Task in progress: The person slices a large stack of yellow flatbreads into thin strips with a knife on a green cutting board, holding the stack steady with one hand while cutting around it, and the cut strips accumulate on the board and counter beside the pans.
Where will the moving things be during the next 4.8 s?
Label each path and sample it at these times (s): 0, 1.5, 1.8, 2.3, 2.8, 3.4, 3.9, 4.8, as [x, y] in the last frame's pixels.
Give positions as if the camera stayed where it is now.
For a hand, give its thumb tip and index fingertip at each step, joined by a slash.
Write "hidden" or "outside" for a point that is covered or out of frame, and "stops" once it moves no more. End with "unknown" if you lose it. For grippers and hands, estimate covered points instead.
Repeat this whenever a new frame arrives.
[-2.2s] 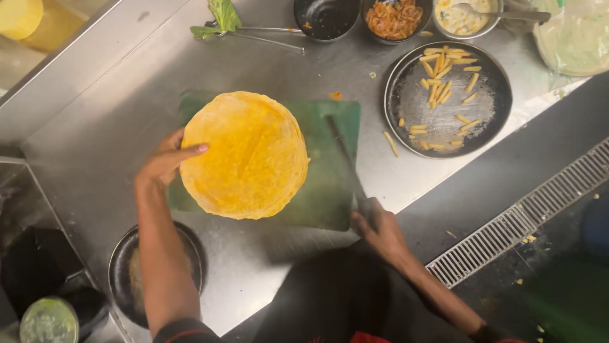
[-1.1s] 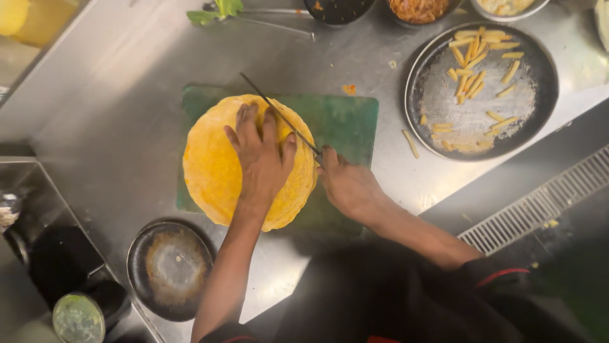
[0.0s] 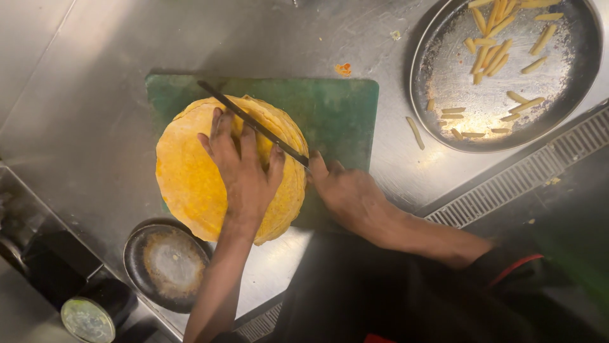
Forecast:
stack of yellow flatbreads: [232, 169] [228, 160] [226, 162] [220, 161] [214, 170] [208, 165] [207, 166] [209, 159]
long kitchen knife: [264, 132] [265, 132] [272, 137] [265, 122] [276, 132] [286, 138] [271, 131] [265, 116]
pile of wide flatbread trimmings: hidden hidden hidden hidden hidden hidden [245, 78] [260, 72]
left hand: [278, 150]/[250, 120] [277, 146]/[247, 117] [277, 144]/[242, 113] [274, 144]/[241, 114] [273, 146]/[221, 111] [270, 141]/[205, 108] [272, 139]/[204, 107] [277, 137]/[204, 103]
right hand: [318, 183]/[319, 154] [337, 189]/[325, 157] [343, 193]/[331, 165] [321, 173]/[318, 157] [318, 177]/[318, 162] [325, 182]/[334, 174] [315, 170]/[315, 155] [318, 164]/[316, 147]

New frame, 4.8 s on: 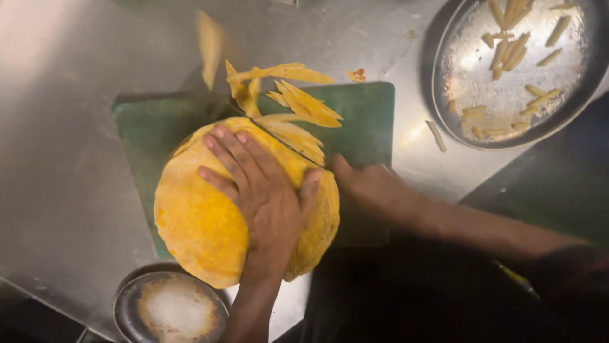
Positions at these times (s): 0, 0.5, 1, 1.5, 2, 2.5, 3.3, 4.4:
stack of yellow flatbreads: [246, 202] [249, 202] [253, 208] [251, 204] [257, 213] [261, 210] [260, 206] [257, 215]
long kitchen knife: [288, 145] [292, 148] [310, 166] [315, 165] [308, 163] [304, 151] [302, 147] [360, 201]
pile of wide flatbread trimmings: [283, 100] [287, 97] [291, 104] [289, 97] [292, 103] [297, 98] [296, 97] [310, 126]
left hand: [320, 171]/[239, 139] [325, 169]/[244, 136] [326, 172]/[246, 138] [329, 173]/[247, 135] [331, 175]/[251, 140] [333, 176]/[252, 139] [333, 172]/[251, 138] [335, 172]/[242, 140]
right hand: [350, 193]/[345, 175] [352, 191]/[348, 173] [371, 210]/[368, 195] [376, 208]/[373, 190] [361, 195]/[355, 174] [347, 185]/[341, 163] [349, 185]/[341, 162] [416, 243]/[410, 218]

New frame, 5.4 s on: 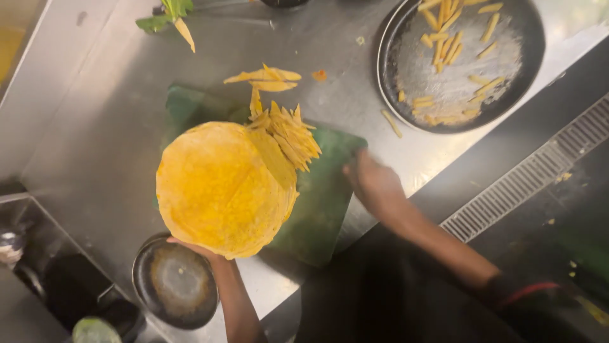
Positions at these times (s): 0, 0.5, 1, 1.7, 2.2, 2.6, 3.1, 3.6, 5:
stack of yellow flatbreads: [226, 189] [240, 186] [237, 188] [235, 174] [233, 171] [233, 174] [233, 174] [227, 177] [250, 214]
long kitchen knife: [343, 169] [353, 163] [291, 165] [288, 158] [289, 154] [290, 155] [293, 153] [323, 202] [348, 154]
green cutting board: [257, 174] [261, 172] [261, 172] [261, 172] [261, 172] [261, 172] [261, 172] [261, 172] [270, 204]
pile of wide flatbread trimmings: [281, 124] [310, 99] [297, 88] stops
left hand: [168, 238]/[176, 200] [168, 220]/[145, 208] [281, 168]/[251, 135] [283, 157]/[254, 123] [283, 154]/[253, 122] [285, 154]/[254, 121] [284, 153]/[256, 121] [278, 159]/[248, 123] [188, 201]/[175, 188]
right hand: [347, 170]/[358, 155] [365, 208]/[377, 200] [309, 198]/[314, 179] [311, 196]/[316, 183] [314, 199]/[317, 182] [316, 192]/[320, 181] [320, 195]/[321, 181] [344, 241]/[346, 224] [364, 199]/[366, 180]

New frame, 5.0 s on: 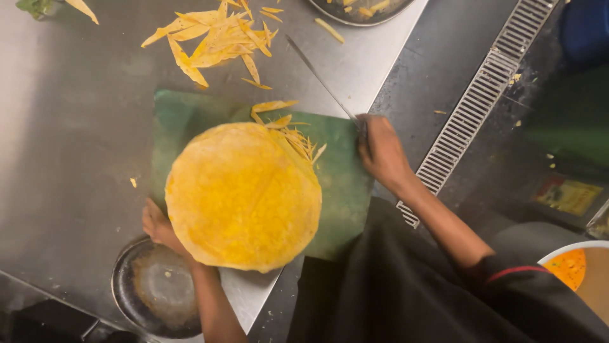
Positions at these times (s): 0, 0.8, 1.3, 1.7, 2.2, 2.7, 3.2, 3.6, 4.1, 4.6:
stack of yellow flatbreads: [244, 196] [223, 178] [211, 173] [209, 175] [212, 180] [220, 182] [223, 177] [223, 186] [223, 177] [219, 172]
long kitchen knife: [330, 92] [287, 155] [304, 169] [308, 171] [312, 177] [314, 177] [315, 169] [260, 138] [272, 146] [311, 175]
green cutting board: [262, 177] [248, 171] stops
pile of thin flatbread strips: [295, 136] [295, 136] [295, 136] [295, 136] [295, 136] [295, 136] [284, 123] stops
left hand: [170, 205]/[150, 197] [266, 170]/[226, 147] [261, 162]/[218, 140] [257, 162]/[214, 141] [260, 165]/[214, 144] [264, 169]/[219, 146] [263, 166]/[219, 143] [261, 161]/[221, 135] [262, 156]/[221, 131] [259, 150]/[217, 124]
right hand: [363, 138]/[359, 116] [316, 193]/[326, 185] [323, 197]/[336, 192] [329, 201]/[342, 196] [342, 209]/[356, 202] [342, 211]/[356, 208] [325, 189]/[336, 182] [297, 171]/[305, 163] [318, 184]/[316, 172] [357, 212]/[354, 202]

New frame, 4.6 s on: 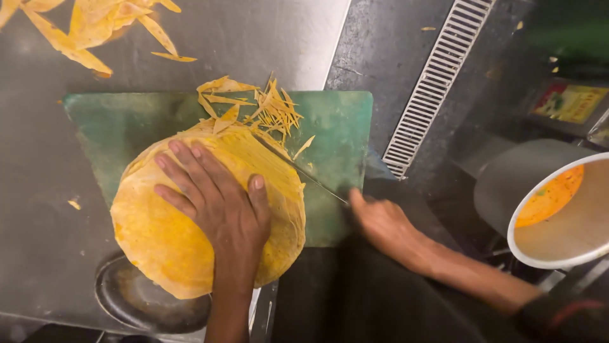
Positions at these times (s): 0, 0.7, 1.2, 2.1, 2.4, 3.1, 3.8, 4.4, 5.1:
stack of yellow flatbreads: [208, 210] [214, 220] [225, 234] [228, 227] [225, 212] [216, 198] [215, 189] [216, 202] [217, 202]
long kitchen knife: [309, 176] [334, 201] [324, 193] [291, 174] [273, 160] [287, 166] [303, 168] [309, 176] [319, 198]
left hand: [255, 174]/[194, 145] [258, 174]/[195, 146] [262, 187]/[202, 159] [265, 182]/[206, 155] [264, 175]/[204, 148] [259, 165]/[196, 136] [261, 158]/[194, 130] [259, 164]/[193, 135] [256, 158]/[181, 131]
right hand: [364, 214]/[360, 204] [382, 236]/[379, 225] [376, 228]/[370, 212] [340, 216]/[342, 202] [330, 210]/[331, 197] [342, 209]/[338, 194] [348, 207]/[342, 188] [356, 214]/[350, 196] [368, 235]/[364, 222]

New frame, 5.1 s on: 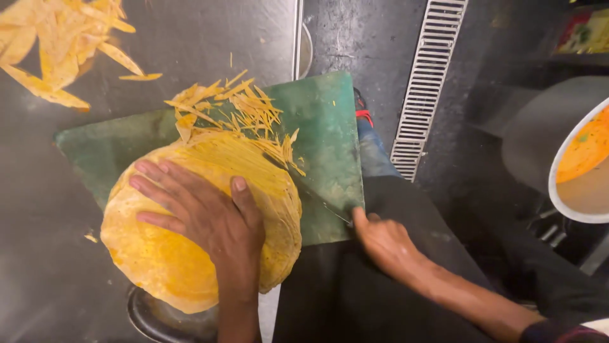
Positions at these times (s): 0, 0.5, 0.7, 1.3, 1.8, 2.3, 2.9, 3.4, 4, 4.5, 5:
stack of yellow flatbreads: [201, 222] [204, 219] [205, 215] [207, 212] [203, 198] [199, 193] [204, 197] [200, 198] [199, 199] [201, 226] [221, 249]
long kitchen knife: [318, 198] [306, 185] [331, 196] [339, 192] [295, 163] [309, 178] [302, 169] [312, 179] [306, 175] [329, 196] [315, 156]
pile of thin flatbread strips: [244, 111] [244, 111] [244, 111] [258, 104] [255, 95] [255, 95] [255, 95] [255, 95] [255, 95] [255, 95] [260, 120]
left hand: [232, 173]/[156, 160] [235, 169]/[159, 156] [237, 173]/[158, 160] [238, 172]/[162, 157] [237, 163]/[161, 148] [241, 158]/[163, 142] [239, 161]/[165, 151] [239, 164]/[162, 150] [244, 163]/[169, 149] [234, 179]/[154, 167] [251, 195]/[172, 186]
right hand: [372, 228]/[366, 216] [364, 222]/[359, 212] [379, 232]/[376, 217] [355, 217]/[365, 204] [332, 205]/[350, 198] [339, 212]/[354, 204] [338, 215]/[354, 209] [343, 215]/[356, 207] [349, 215]/[355, 207] [375, 231]/[379, 220] [364, 176]/[378, 163]

